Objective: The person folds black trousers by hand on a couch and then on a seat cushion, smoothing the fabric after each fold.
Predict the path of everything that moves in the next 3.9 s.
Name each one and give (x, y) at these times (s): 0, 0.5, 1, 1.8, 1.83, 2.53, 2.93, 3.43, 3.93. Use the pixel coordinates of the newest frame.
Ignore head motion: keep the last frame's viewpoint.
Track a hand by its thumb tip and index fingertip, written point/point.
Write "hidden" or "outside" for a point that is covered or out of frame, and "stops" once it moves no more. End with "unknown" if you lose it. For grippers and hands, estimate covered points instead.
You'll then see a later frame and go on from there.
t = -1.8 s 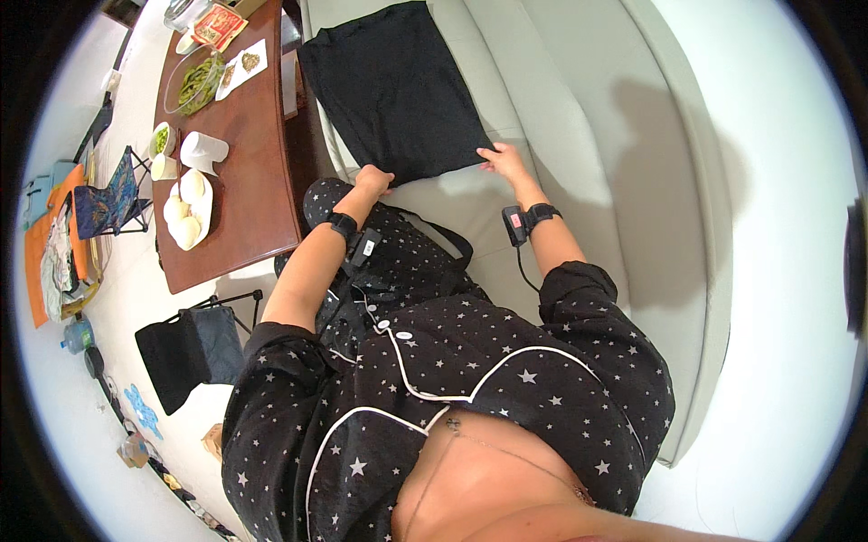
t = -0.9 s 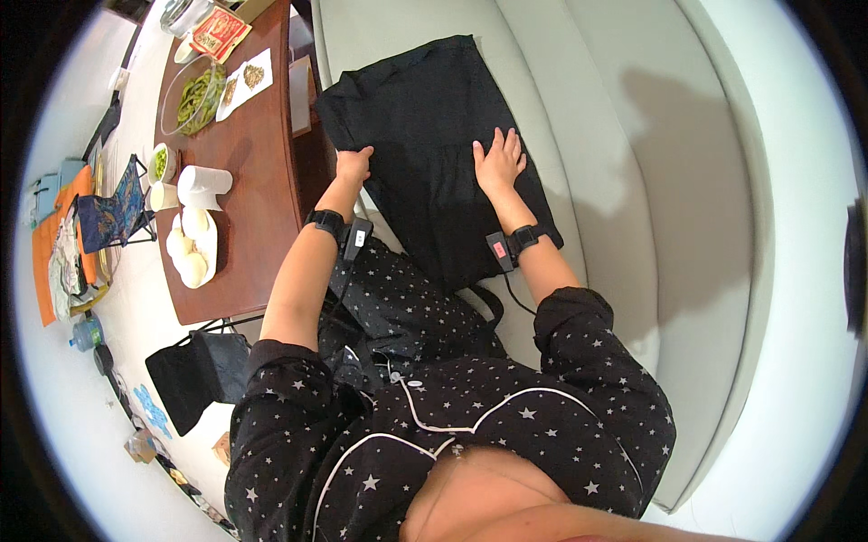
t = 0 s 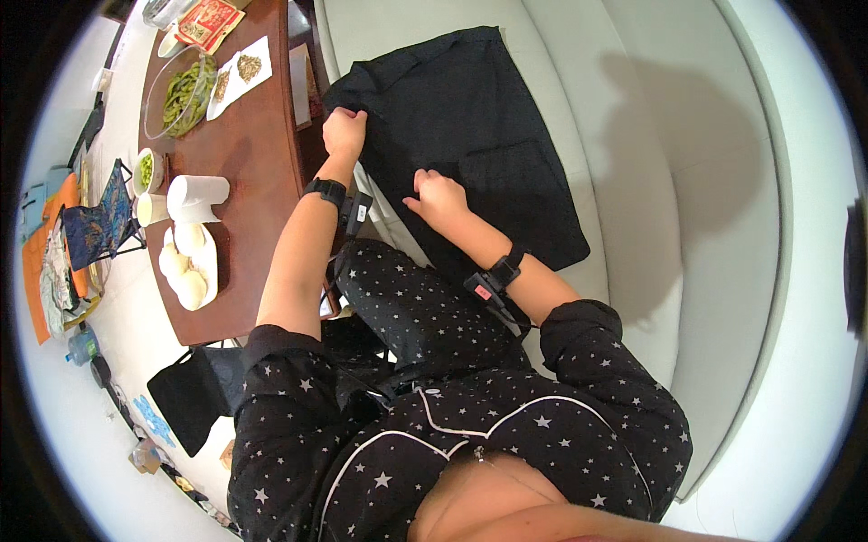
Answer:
left hand: (361, 112)/(351, 117) (337, 100)/(329, 107) (348, 104)/(340, 83) (338, 93)/(328, 100) (339, 94)/(330, 101) (326, 102)/(327, 109) (405, 98)/(397, 89) (472, 178)/(471, 168) (368, 89)/(362, 78)
right hand: (410, 202)/(422, 189) (416, 206)/(427, 204) (430, 181)/(428, 178) (497, 47)/(496, 37) (499, 45)/(497, 37) (492, 46)/(504, 42) (477, 38)/(482, 23) (490, 57)/(494, 44) (487, 48)/(481, 39)

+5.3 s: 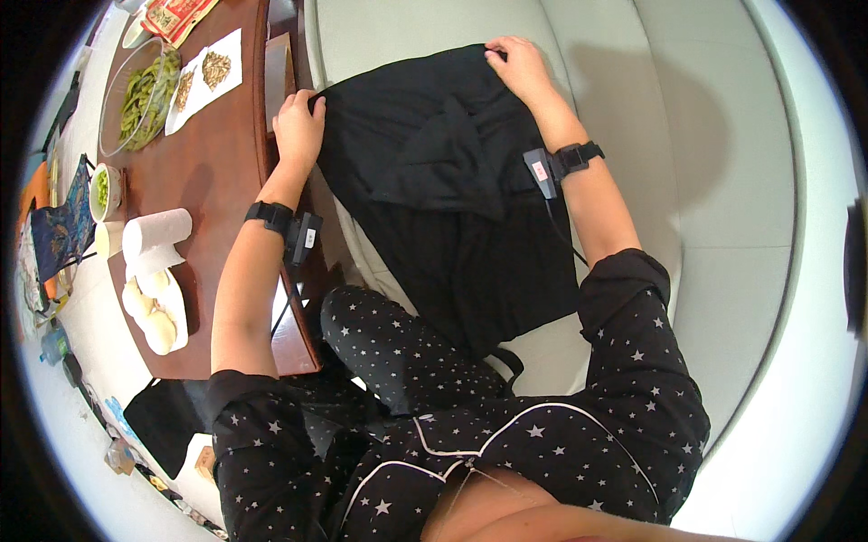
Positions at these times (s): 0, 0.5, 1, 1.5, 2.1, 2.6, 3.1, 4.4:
left hand: (319, 98)/(312, 94) (304, 94)/(302, 91) (343, 120)/(329, 90) (356, 104)/(353, 87) (349, 124)/(358, 115) (333, 91)/(328, 80) (443, 208)/(455, 178) (373, 120)/(372, 100)
right hand: (491, 55)/(492, 43) (500, 45)/(505, 36) (481, 64)/(463, 43) (461, 64)/(450, 46) (481, 75)/(471, 71) (483, 52)/(480, 41) (521, 81)/(536, 67) (446, 86)/(454, 49)

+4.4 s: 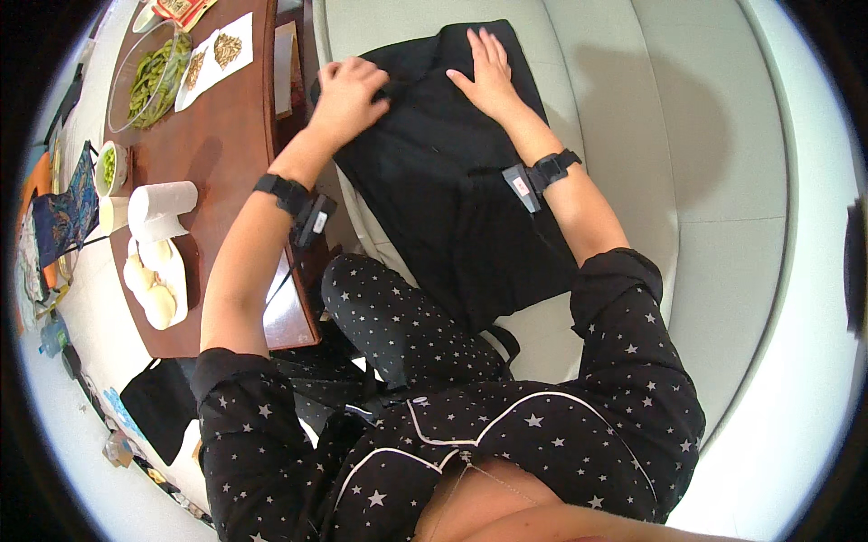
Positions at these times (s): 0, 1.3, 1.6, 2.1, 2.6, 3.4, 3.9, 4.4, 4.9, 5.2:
left hand: (383, 101)/(383, 80) (397, 98)/(382, 98) (402, 115)/(386, 116) (337, 73)/(322, 87) (327, 65)/(316, 69) (332, 97)/(320, 91) (299, 71)/(291, 78) (311, 80)/(301, 78) (309, 83)/(305, 87) (327, 79)/(313, 90)
right hand: (454, 71)/(463, 35) (479, 68)/(464, 43) (460, 71)/(447, 56) (499, 54)/(504, 44) (505, 37)/(514, 36) (495, 62)/(502, 50) (491, 59)/(483, 48) (478, 33)/(489, 19) (505, 33)/(516, 41) (507, 25)/(524, 30)

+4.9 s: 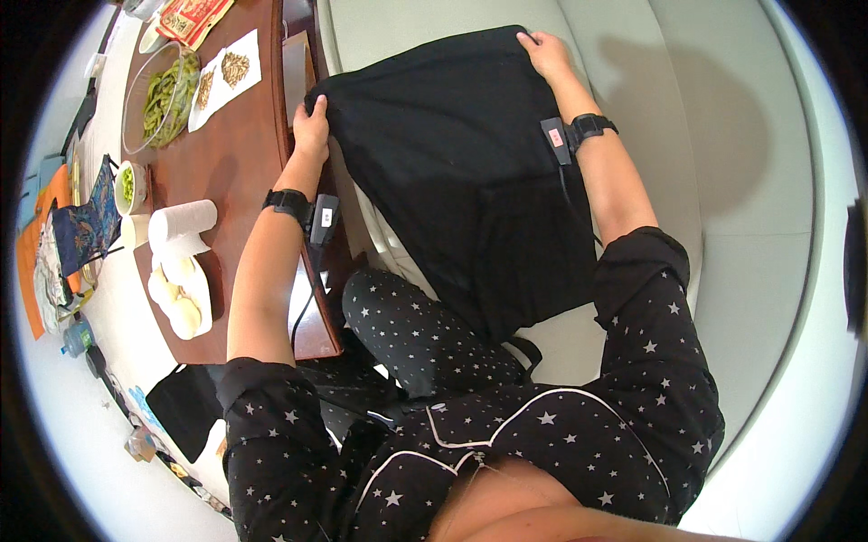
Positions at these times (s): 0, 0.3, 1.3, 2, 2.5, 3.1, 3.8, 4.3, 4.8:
black trousers: (469, 171) (470, 171) (467, 153) (475, 153) (465, 149) (504, 282) (489, 199) (492, 181) (479, 172)
left hand: (321, 95)/(319, 97) (339, 90)/(326, 100) (415, 107)/(411, 74) (447, 227)/(428, 203) (451, 281)/(439, 266) (450, 376)/(435, 377) (349, 136)/(362, 134) (480, 215)/(471, 177) (417, 226)/(377, 214)
right hand: (518, 34)/(531, 42) (519, 26)/(538, 30) (459, 82)/(469, 45) (553, 211)/(572, 181) (549, 241)/(550, 230) (598, 337)/(585, 314) (602, 96)/(586, 97) (500, 193)/(513, 162) (580, 220)/(597, 210)

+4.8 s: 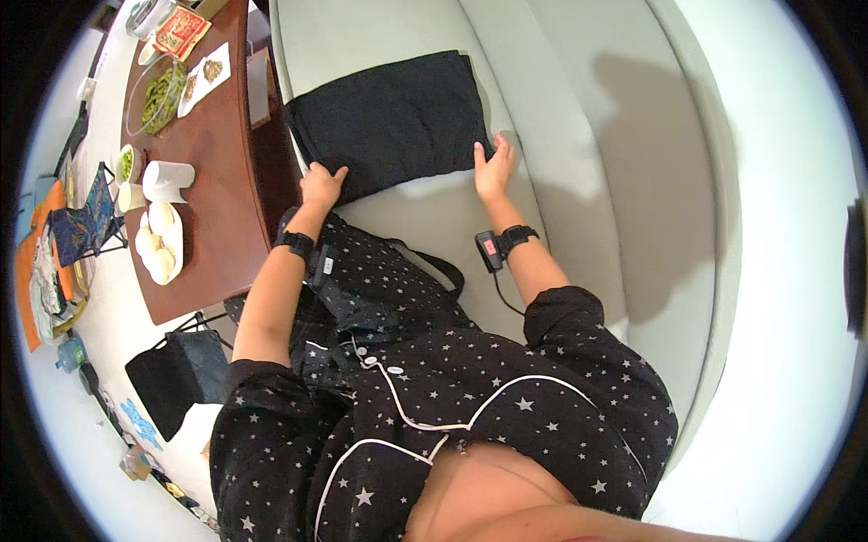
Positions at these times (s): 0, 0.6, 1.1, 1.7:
left hand: (346, 171)/(316, 169) (313, 198)/(304, 189) (343, 211)/(327, 192) (338, 195)/(332, 191)
right hand: (479, 144)/(496, 136) (514, 130)/(519, 130) (492, 150)/(507, 147) (487, 154)/(492, 154)

